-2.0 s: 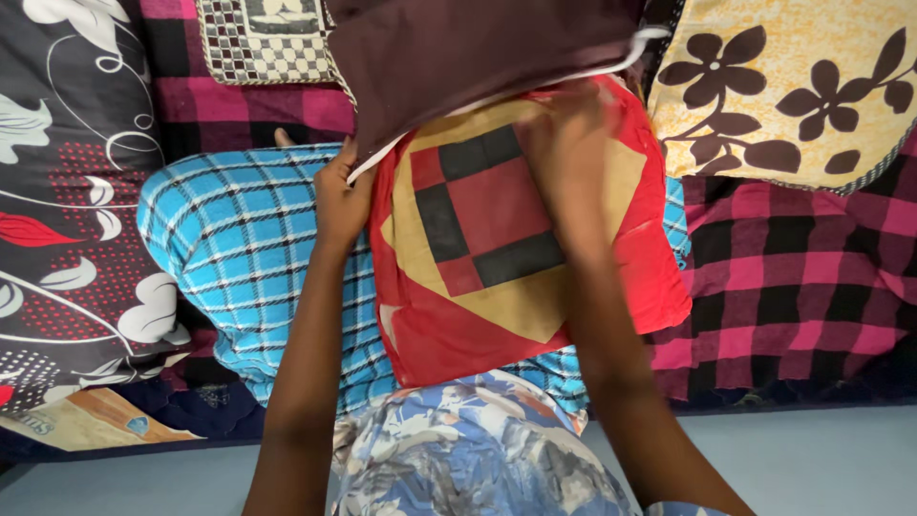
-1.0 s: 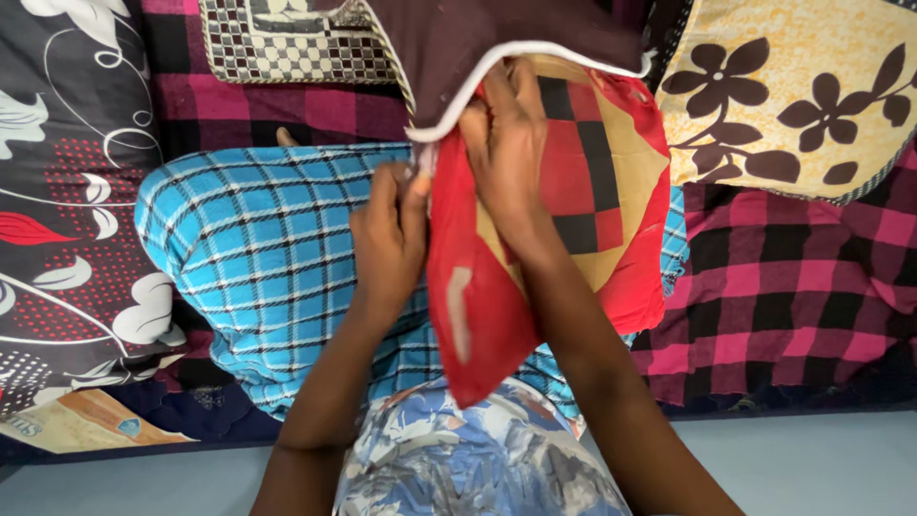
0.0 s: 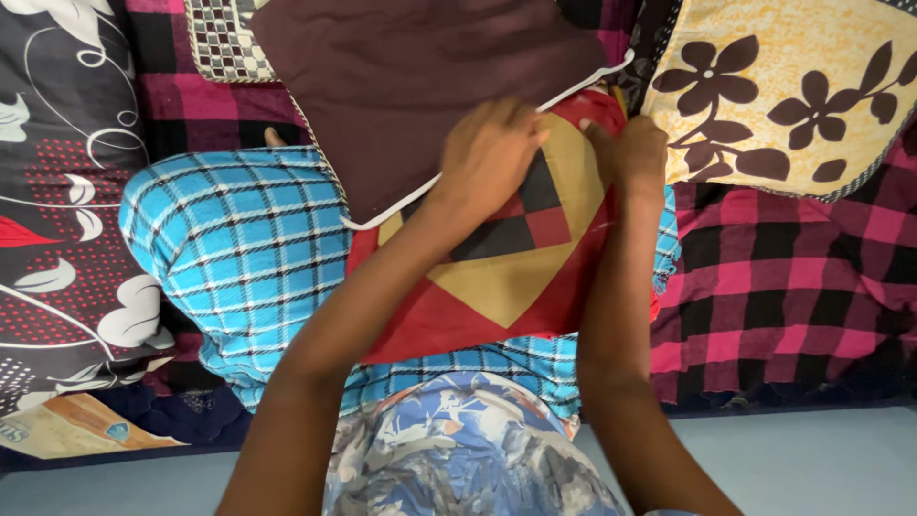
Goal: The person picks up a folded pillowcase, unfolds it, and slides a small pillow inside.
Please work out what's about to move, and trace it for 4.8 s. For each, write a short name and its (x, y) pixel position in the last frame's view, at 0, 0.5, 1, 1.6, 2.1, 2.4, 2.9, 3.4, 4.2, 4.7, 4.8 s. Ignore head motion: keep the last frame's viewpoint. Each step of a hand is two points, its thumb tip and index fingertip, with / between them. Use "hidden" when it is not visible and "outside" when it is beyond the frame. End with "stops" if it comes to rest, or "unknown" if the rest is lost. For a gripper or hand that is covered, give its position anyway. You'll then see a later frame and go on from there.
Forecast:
brown pillowcase with patterned front: (423, 79) (428, 80) (437, 83) (451, 90) (462, 81) (461, 80) (476, 75) stops
left hand: (541, 138)/(531, 121) (623, 55)/(627, 40) (613, 91)/(617, 48) (595, 142)/(612, 123) (562, 159)/(570, 152) (525, 157)/(529, 151) (659, 254)/(637, 119) (615, 217)/(607, 129) (346, 205)/(343, 195) (364, 207)/(360, 208) (367, 213)/(361, 211)
right hand: (588, 128)/(619, 140) (596, 121)/(606, 113) (592, 123)/(602, 99) (584, 111)/(628, 82) (613, 111)/(632, 86) (613, 148)/(633, 108) (673, 125)/(672, 117) (654, 159)/(649, 148) (359, 229)/(406, 180) (422, 203)/(420, 205) (422, 192)/(422, 199)

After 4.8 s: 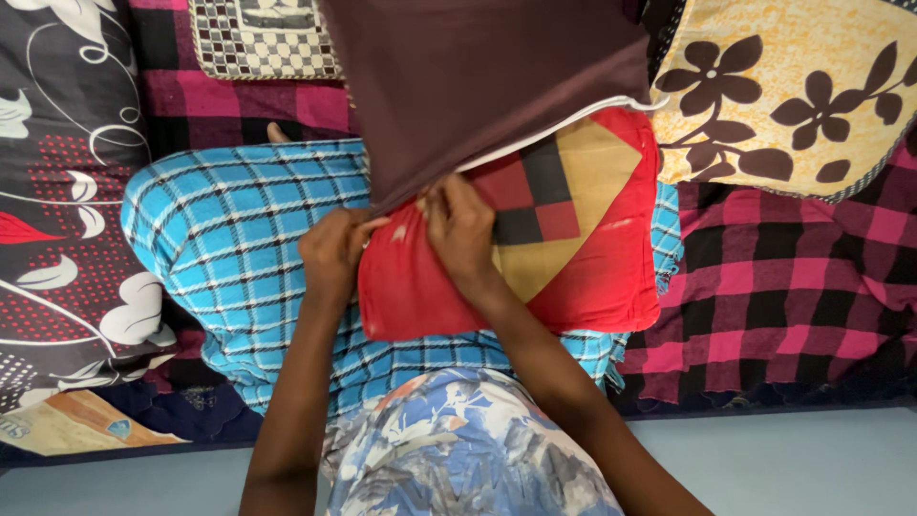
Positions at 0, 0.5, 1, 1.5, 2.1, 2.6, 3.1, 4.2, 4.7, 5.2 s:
red patchwork pillow: (513, 229) (472, 199) (446, 205) (457, 217) (439, 235) (424, 246) (472, 227) (479, 202) (487, 192) (496, 178)
brown pillowcase with patterned front: (484, 75) (375, 69) (353, 74) (358, 72) (383, 80) (393, 87) (432, 76) (501, 58) (509, 53) (511, 42)
left hand: (369, 211)/(364, 210) (329, 248)/(321, 245) (530, 110)/(532, 77) (535, 18)/outside (588, 100)/(571, 92) (578, 165)/(574, 155) (566, 254)/(599, 206) (580, 195)/(606, 158) (605, 250)/(619, 179) (605, 211)/(643, 172)
right hand: (425, 191)/(425, 198) (387, 172)/(385, 145) (523, 117)/(560, 99) (535, 137)/(558, 101) (540, 129)/(551, 102) (544, 134)/(558, 128) (623, 135)/(651, 101) (668, 153)/(659, 139) (639, 142)/(663, 121) (668, 111)/(669, 105)

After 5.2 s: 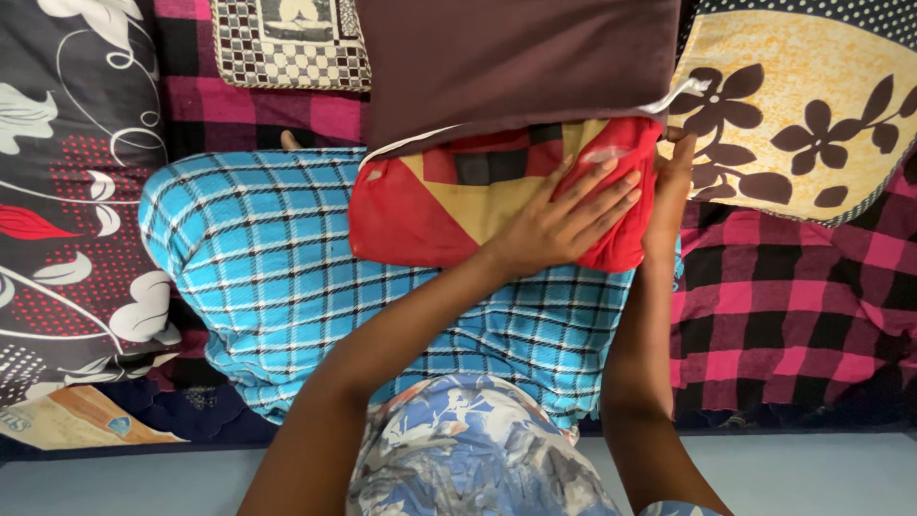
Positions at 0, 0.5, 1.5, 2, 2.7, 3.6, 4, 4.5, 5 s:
red patchwork pillow: (499, 193) (504, 199) (559, 190) (556, 175) (510, 196) (532, 195) (488, 206) (472, 184) (464, 181)
brown pillowcase with patterned front: (516, 64) (527, 71) (536, 69) (541, 53) (503, 73) (478, 85) (467, 83) stops
left hand: (604, 228)/(640, 192) (606, 206)/(639, 166) (417, 161)/(386, 134) (429, 213)/(422, 224) (382, 232)/(371, 240) (347, 249)/(348, 243) (429, 232)/(411, 209) (506, 188)/(543, 147) (508, 171)/(531, 112)
right hand: (664, 134)/(666, 128) (663, 203)/(672, 179) (472, 185)/(480, 145) (481, 136)/(484, 101) (390, 174)/(399, 131) (438, 127)/(446, 115) (424, 189)/(420, 170) (616, 175)/(627, 155) (518, 198)/(543, 155)

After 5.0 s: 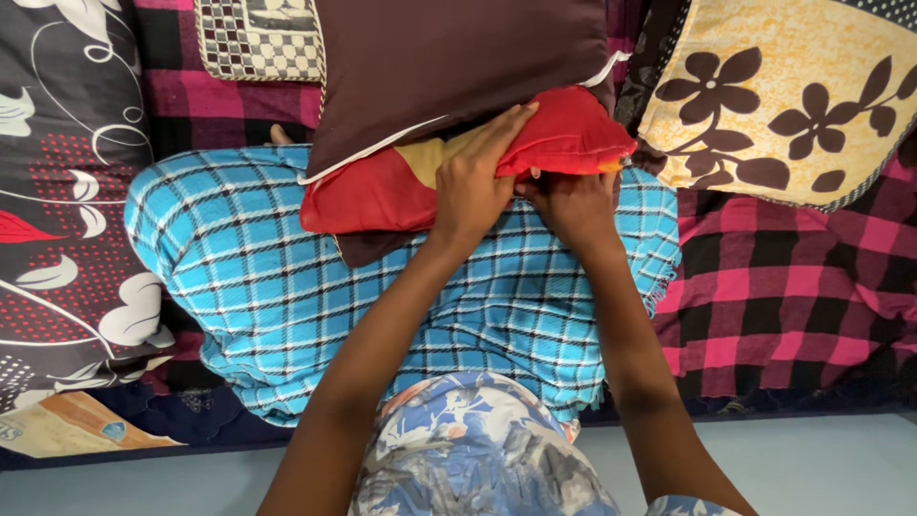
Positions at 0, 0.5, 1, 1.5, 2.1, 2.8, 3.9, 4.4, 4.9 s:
red patchwork pillow: (461, 169) (467, 186) (460, 191) (461, 194) (493, 174) (503, 166) (506, 175) (475, 217) (484, 228)
brown pillowcase with patterned front: (458, 72) (461, 75) (465, 81) (468, 82) (480, 80) (482, 78) (473, 93) (457, 102) (459, 110)
left hand: (506, 158)/(530, 96) (539, 215)/(570, 198) (555, 255)/(556, 206) (527, 271)/(566, 206) (565, 266)/(546, 230) (457, 254)/(448, 243) (413, 241)/(370, 244) (363, 220)/(321, 194) (341, 239)/(343, 237)
right hand: (517, 186)/(542, 141) (582, 242)/(602, 241) (574, 215)/(598, 234) (572, 260)/(565, 252) (610, 166)/(621, 173) (620, 147)/(631, 156) (642, 183)/(648, 178) (571, 181)/(597, 138) (616, 201)/(619, 190)

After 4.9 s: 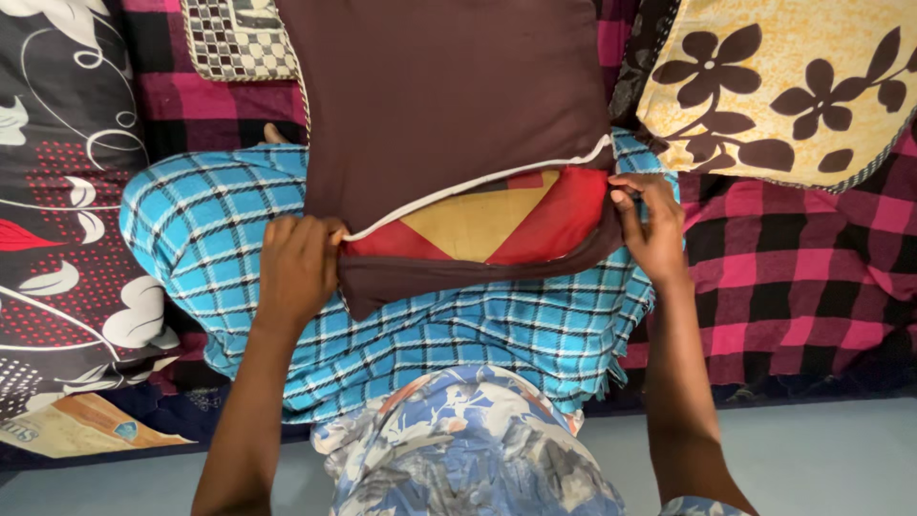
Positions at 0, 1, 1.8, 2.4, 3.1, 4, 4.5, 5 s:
red patchwork pillow: (480, 222) (433, 217) (464, 209) (457, 212) (439, 221) (432, 227) (430, 222) (473, 220)
brown pillowcase with patterned front: (451, 103) (432, 92) (432, 95) (447, 99) (442, 100) (441, 102) (448, 103) (452, 102)
left hand: (338, 236)/(339, 235) (531, 209)/(538, 195) (590, 228)/(583, 150) (588, 223)/(573, 173) (533, 204)/(533, 194) (532, 226)/(523, 222) (556, 237)/(529, 214) (448, 281)/(423, 241)
right hand: (614, 191)/(618, 181) (600, 165)/(598, 136) (620, 141)/(623, 146) (622, 190)/(617, 175) (573, 75)/(586, 72) (598, 32)/(598, 37) (581, 83)/(590, 89) (599, 217)/(616, 186)

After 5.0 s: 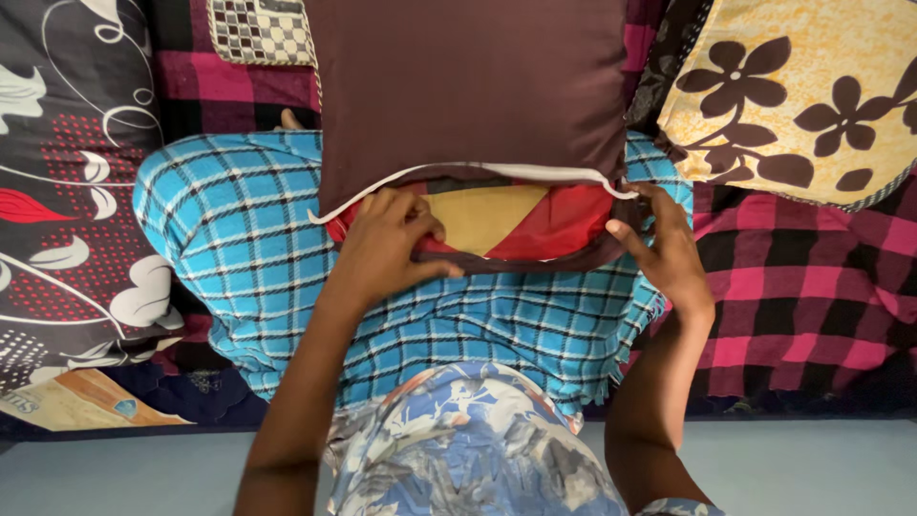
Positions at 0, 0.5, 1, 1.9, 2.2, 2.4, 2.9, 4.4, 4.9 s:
red patchwork pillow: (484, 218) (502, 203) (506, 204) (510, 205) (524, 196) (378, 216) (573, 201) hidden hidden
brown pillowcase with patterned front: (470, 97) (480, 96) (471, 97) (474, 104) (473, 108) (478, 106) (477, 108) (483, 114) (493, 110)
left hand: (457, 279)/(434, 236) (401, 216)/(400, 214) (448, 235)/(428, 214) (484, 239)/(471, 211) (517, 226)/(496, 212) (499, 196)/(480, 199) (511, 204)/(468, 168) (403, 260)/(353, 217) (417, 284)/(410, 269)
right hand: (612, 222)/(630, 191) (623, 238)/(638, 228) (604, 245)/(603, 230) (591, 202)/(598, 195) (593, 233)/(590, 225) (578, 187)/(584, 181) (594, 218)/(636, 215) (480, 183)/(494, 104) (493, 254)/(497, 183)

